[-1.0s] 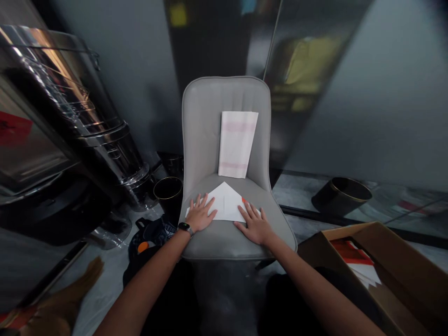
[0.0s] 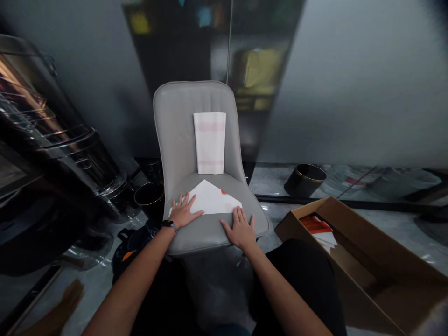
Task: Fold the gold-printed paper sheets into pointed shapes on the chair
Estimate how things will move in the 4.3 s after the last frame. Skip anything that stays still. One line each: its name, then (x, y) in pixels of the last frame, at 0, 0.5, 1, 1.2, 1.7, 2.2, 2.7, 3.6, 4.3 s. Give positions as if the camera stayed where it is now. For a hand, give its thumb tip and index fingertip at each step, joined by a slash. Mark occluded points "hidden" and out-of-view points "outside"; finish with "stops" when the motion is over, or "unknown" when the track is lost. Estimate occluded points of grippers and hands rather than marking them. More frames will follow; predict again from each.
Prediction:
white folded paper sheet with orange-gold print: (206, 199) (207, 199) (207, 199) (207, 200) (206, 203) (206, 202) (202, 203) (227, 204) (228, 202)
left hand: (203, 212)/(196, 196) (217, 215)/(219, 204) (226, 217)/(225, 206) (226, 216)/(225, 206) (227, 218)/(226, 208) (231, 222)/(233, 214) (217, 218)/(222, 215) (216, 237)/(222, 235) (216, 222)/(215, 227)
right hand: (223, 221)/(235, 209) (242, 199)/(246, 197) (239, 203)/(240, 199) (240, 204)/(239, 202) (239, 209)/(238, 205) (235, 212)/(231, 207) (226, 222)/(222, 218) (230, 234)/(225, 234) (224, 223)/(226, 226)

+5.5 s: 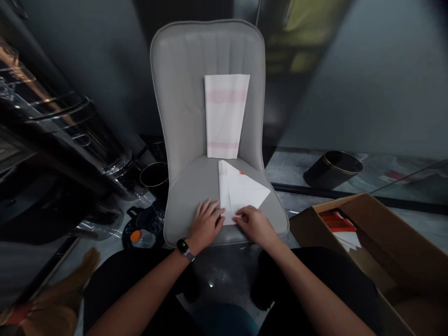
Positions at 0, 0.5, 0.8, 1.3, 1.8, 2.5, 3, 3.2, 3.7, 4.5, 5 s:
white folded paper sheet with orange-gold print: (239, 192) (238, 193) (236, 192) (234, 194) (232, 198) (233, 198) (230, 207) (226, 209) (213, 202) (216, 194) (217, 200)
left hand: (223, 218)/(226, 210) (221, 217)/(224, 210) (218, 215)/(223, 209) (222, 183)/(225, 174) (223, 175)/(224, 166) (220, 172)/(219, 163) (216, 184)/(209, 188) (195, 203)/(191, 213) (233, 243)/(231, 219) (218, 218)/(222, 207) (236, 238)/(236, 217)
right hand: (234, 218)/(235, 217) (229, 245)/(226, 221) (226, 250)/(225, 220) (235, 192)/(229, 182) (235, 186)/(236, 175) (236, 186)/(237, 176) (239, 185)/(240, 180) (235, 192)/(241, 193) (239, 185)/(243, 190) (245, 212)/(245, 203) (254, 235)/(246, 223)

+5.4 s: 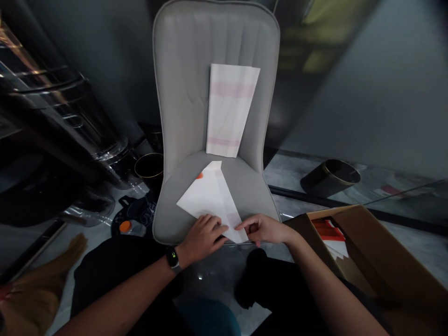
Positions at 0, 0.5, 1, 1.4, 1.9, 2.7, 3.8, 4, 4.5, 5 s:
left hand: (226, 238)/(228, 230) (226, 237)/(225, 231) (207, 228)/(201, 203) (206, 227)/(205, 205) (218, 231)/(226, 220) (226, 229)/(222, 234) (226, 231)/(231, 220) stops
right hand: (244, 243)/(234, 234) (241, 241)/(237, 238) (245, 246)/(235, 237) (243, 243)/(240, 239) (244, 242)/(242, 239) (233, 223)/(244, 227) (232, 239)/(230, 218) (224, 253)/(230, 221) (225, 254)/(231, 221) (228, 253)/(231, 222)

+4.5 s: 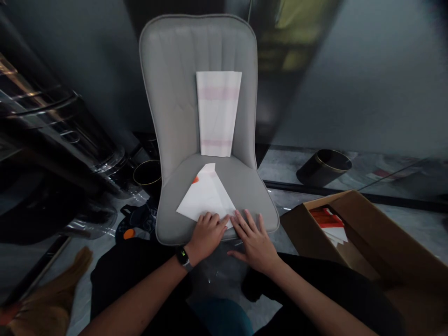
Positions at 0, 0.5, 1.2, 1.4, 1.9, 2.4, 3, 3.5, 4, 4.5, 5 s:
left hand: (225, 228)/(229, 216) (225, 228)/(228, 217) (222, 229)/(225, 220) (221, 226)/(225, 218) (225, 229)/(223, 228) (221, 226)/(226, 226) (229, 230)/(237, 226) (227, 230)/(241, 226) (226, 229)/(232, 225) (227, 232)/(232, 230) (222, 230)/(232, 226)
right hand: (228, 249)/(230, 217) (230, 248)/(230, 218) (233, 258)/(227, 222) (231, 247)/(230, 214) (247, 218)/(245, 219) (244, 218)/(242, 222) (245, 219)/(243, 221) (246, 219)/(242, 222) (240, 235)/(235, 224) (249, 226)/(242, 218) (243, 240)/(234, 225)

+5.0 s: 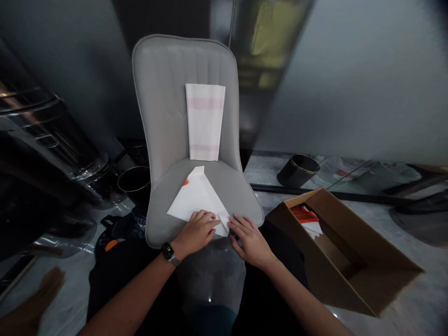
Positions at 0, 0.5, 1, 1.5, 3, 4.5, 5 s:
left hand: (213, 229)/(222, 224) (212, 226)/(222, 217) (210, 228)/(222, 218) (210, 228)/(224, 220) (210, 228)/(223, 219) (216, 229)/(221, 215) (218, 241)/(225, 222)
right hand: (233, 237)/(224, 223) (224, 250)/(219, 224) (225, 279)/(220, 236) (236, 243)/(228, 235) (228, 237)/(223, 242) (226, 233)/(225, 243) (238, 239)/(223, 224)

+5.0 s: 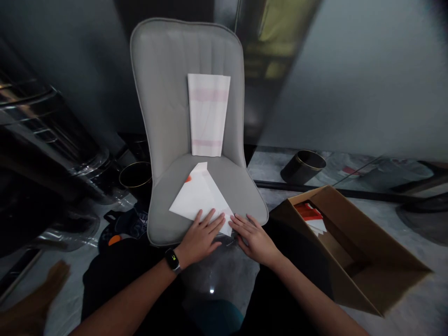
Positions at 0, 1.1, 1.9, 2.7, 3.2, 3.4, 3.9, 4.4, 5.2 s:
white folded paper sheet with orange-gold print: (201, 196) (199, 195) (198, 191) (194, 191) (195, 189) (197, 190) (200, 191) (192, 195) (189, 200)
left hand: (220, 239)/(227, 220) (217, 230)/(221, 220) (208, 212)/(214, 209) (206, 215)/(214, 211) (209, 214)/(214, 210) (212, 216)/(219, 210) (206, 213)/(213, 209) (167, 176)/(164, 182) (166, 178)/(165, 181)
right hand: (241, 237)/(226, 222) (229, 213)/(231, 208) (228, 209)/(222, 209) (220, 213)/(220, 211) (223, 208)/(217, 211) (221, 212)/(214, 214) (222, 213)/(223, 195) (227, 191)/(227, 188) (225, 182)/(225, 181)

